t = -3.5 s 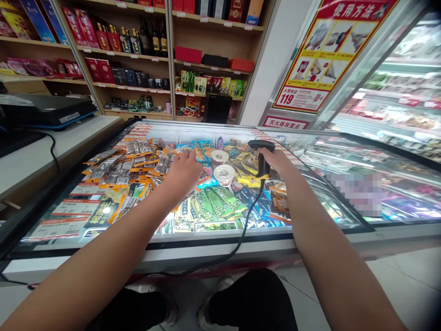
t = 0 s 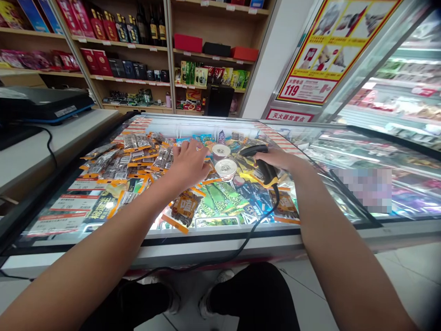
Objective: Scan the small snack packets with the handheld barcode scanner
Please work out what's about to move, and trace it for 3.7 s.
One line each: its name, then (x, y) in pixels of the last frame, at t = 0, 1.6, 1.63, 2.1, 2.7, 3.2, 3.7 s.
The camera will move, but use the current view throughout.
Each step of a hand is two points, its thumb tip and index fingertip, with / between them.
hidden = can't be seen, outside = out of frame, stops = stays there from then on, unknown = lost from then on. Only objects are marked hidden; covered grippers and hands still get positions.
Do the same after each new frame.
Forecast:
black handheld barcode scanner: hidden (247, 151) (246, 150) (262, 138) (292, 195) (239, 144) (243, 144)
small orange-edged snack packet: hidden hidden hidden hidden hidden (221, 153) (187, 141)
left hand: (205, 164)/(209, 156) (211, 154)/(205, 141) (211, 155)/(206, 141) (202, 154)/(197, 139) (210, 167)/(209, 160) (226, 162)/(222, 159) (179, 116)/(201, 134)

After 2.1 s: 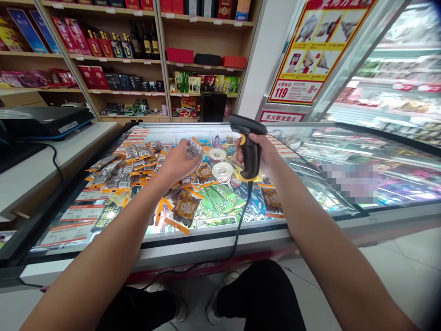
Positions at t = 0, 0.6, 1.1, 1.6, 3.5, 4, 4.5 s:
black handheld barcode scanner: (250, 143) (283, 192) (230, 148) (233, 149) (252, 145) (233, 156) (232, 151)
small orange-edged snack packet: hidden hidden (215, 158) (183, 149) hidden hidden hidden
left hand: (198, 160)/(193, 146) (206, 171)/(205, 165) (220, 165)/(217, 163) (175, 127)/(196, 142) (206, 165)/(208, 156) (209, 163)/(210, 162) (204, 158)/(205, 160)
right hand: (247, 133)/(239, 145) (269, 185)/(271, 194) (223, 145)/(222, 145) (231, 145)/(224, 149) (249, 142)/(246, 146) (229, 150)/(228, 156) (226, 148)/(225, 149)

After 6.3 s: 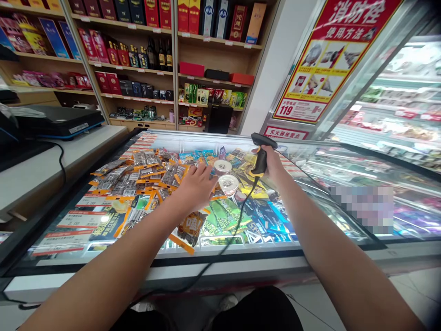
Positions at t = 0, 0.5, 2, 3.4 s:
left hand: (213, 188)/(218, 178) (224, 192)/(219, 182) (195, 146)/(193, 148) (193, 146)/(191, 146)

